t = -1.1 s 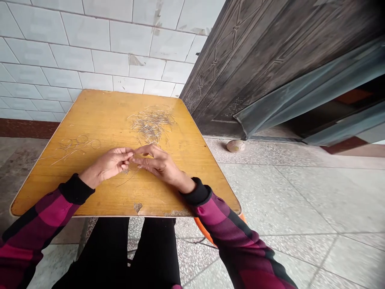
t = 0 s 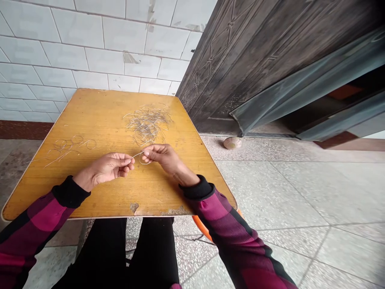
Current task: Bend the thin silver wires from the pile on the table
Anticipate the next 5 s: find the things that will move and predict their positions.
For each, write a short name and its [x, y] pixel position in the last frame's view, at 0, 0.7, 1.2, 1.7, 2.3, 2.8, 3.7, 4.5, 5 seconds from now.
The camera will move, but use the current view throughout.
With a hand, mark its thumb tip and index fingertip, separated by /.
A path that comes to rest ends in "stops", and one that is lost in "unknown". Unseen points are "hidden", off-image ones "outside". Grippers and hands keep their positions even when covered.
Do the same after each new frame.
thin silver wire: [139, 154] [130, 153] [124, 160] [124, 166] [124, 161] [125, 161] [129, 168] [127, 163] [126, 164]
left hand: [133, 163]/[132, 163] [111, 146]/[112, 141] [109, 146]/[113, 142] [120, 151]/[121, 152] [111, 146]/[112, 143] [115, 141]/[116, 145] [130, 167]/[126, 173] [125, 155]/[119, 160] [125, 158]/[126, 157]
right hand: [144, 153]/[141, 155] [138, 158]/[131, 151] [131, 172]/[122, 165] [129, 180]/[118, 177] [132, 174]/[122, 170] [132, 173]/[125, 171] [129, 172]/[128, 175] [134, 175]/[129, 170] [134, 175]/[127, 172]

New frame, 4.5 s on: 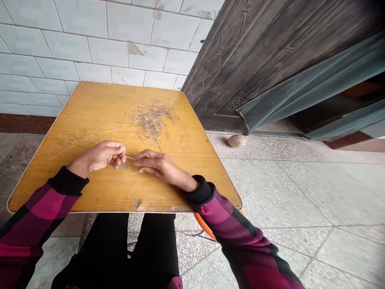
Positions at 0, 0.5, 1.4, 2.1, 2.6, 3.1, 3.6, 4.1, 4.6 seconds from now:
thin silver wire: [131, 158] [130, 160] [134, 155] [139, 158] [140, 161] [137, 158] [138, 157] [139, 155] [143, 169]
left hand: [128, 150]/[122, 156] [129, 154]/[129, 152] [129, 162]/[129, 167] [137, 165]/[136, 171] [136, 165]/[132, 173] [134, 162]/[134, 169] [133, 162]/[134, 169] [136, 164]/[137, 168] [140, 165]/[141, 163]
right hand: [138, 170]/[132, 166] [138, 171]/[130, 167] [139, 180]/[135, 183] [138, 181]/[137, 184] [136, 181]/[126, 182] unknown

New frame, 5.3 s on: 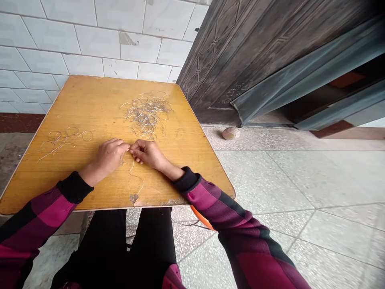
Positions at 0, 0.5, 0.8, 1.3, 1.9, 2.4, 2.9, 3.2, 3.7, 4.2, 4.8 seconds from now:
thin silver wire: [132, 167] [136, 157] [134, 159] [130, 165] [131, 164] [131, 162] [130, 162] [130, 161] [130, 160] [121, 144] [85, 128]
left hand: [124, 147]/[125, 153] [131, 158]/[137, 163] [132, 161]/[134, 161] [128, 158]/[130, 161] [128, 158]/[129, 162] [129, 158]/[131, 161] [129, 156]/[128, 153] [129, 156]/[126, 154] [129, 155]/[127, 155] [116, 143]/[117, 145] [82, 119]/[84, 119]
right hand: [129, 151]/[131, 152] [133, 143]/[138, 145] [131, 145]/[136, 145] [132, 147]/[131, 146] [133, 146]/[129, 141] [133, 149]/[129, 139] [134, 149]/[130, 139] [134, 149]/[130, 140] [135, 150]/[129, 143] [144, 145]/[141, 142] [146, 179]/[143, 176]

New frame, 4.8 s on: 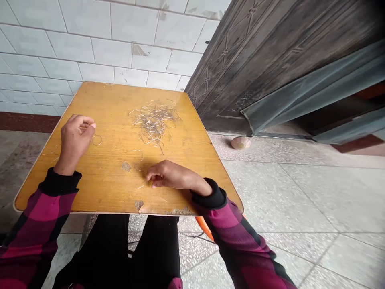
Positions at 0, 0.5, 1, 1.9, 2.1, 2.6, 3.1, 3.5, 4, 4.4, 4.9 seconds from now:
thin silver wire: hidden hidden hidden [105, 138] [117, 141] [127, 160] [134, 156] [134, 151] [131, 149] [123, 151] [122, 153]
left hand: [94, 125]/[95, 125] [49, 147]/[50, 146] [62, 147]/[63, 148] [100, 138]/[104, 138] [112, 140]/[112, 141] [131, 158]/[128, 158] [126, 163]/[124, 167] [123, 154]/[119, 158] [116, 148]/[118, 149] [112, 145]/[112, 143] [112, 146]/[110, 149]
right hand: [152, 186]/[148, 183] [143, 176]/[139, 180] [137, 171]/[140, 177] [165, 132]/[160, 128] [145, 144]/[136, 139] [134, 165]/[125, 165] [140, 153]/[139, 157] [140, 151]/[141, 154] [137, 153]/[132, 150] [130, 164]/[123, 151] [131, 165]/[123, 153]

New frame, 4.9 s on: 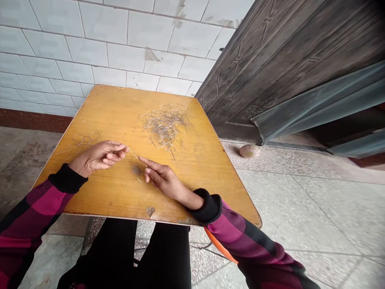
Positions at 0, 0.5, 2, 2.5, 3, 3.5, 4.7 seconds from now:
thin silver wire: [136, 157] [136, 157] [129, 176] [127, 181] [129, 176] [138, 171] [134, 159]
left hand: [126, 148]/[125, 151] [126, 150]/[125, 154] [133, 158]/[133, 163] [139, 163]/[140, 169] [137, 155]/[138, 164] [139, 163]/[134, 171] [135, 160]/[127, 168]
right hand: [146, 169]/[136, 156] [145, 167]/[135, 157] [140, 186]/[130, 187] [138, 187]/[128, 189] [138, 184]/[129, 185] [142, 174]/[135, 174] [143, 178]/[138, 172]

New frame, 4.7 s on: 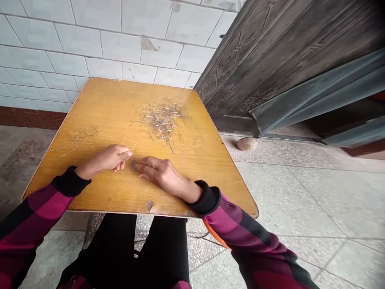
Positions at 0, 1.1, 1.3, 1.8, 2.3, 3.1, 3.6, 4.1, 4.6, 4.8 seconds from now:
left hand: [132, 155]/[124, 163] [131, 151]/[126, 161] [131, 151]/[128, 161] [133, 154]/[128, 164] [135, 157]/[128, 168] [128, 148]/[126, 155] [71, 120]/[72, 123] [85, 135]/[85, 138] [93, 134]/[92, 138] [93, 135]/[94, 139]
right hand: [141, 172]/[136, 167] [147, 167]/[141, 161] [144, 169]/[139, 168] [141, 174]/[138, 173] [141, 177]/[139, 177] [143, 178]/[141, 176] [145, 168]/[148, 166] [149, 163]/[147, 168] [163, 137]/[163, 140] [169, 132]/[171, 129]

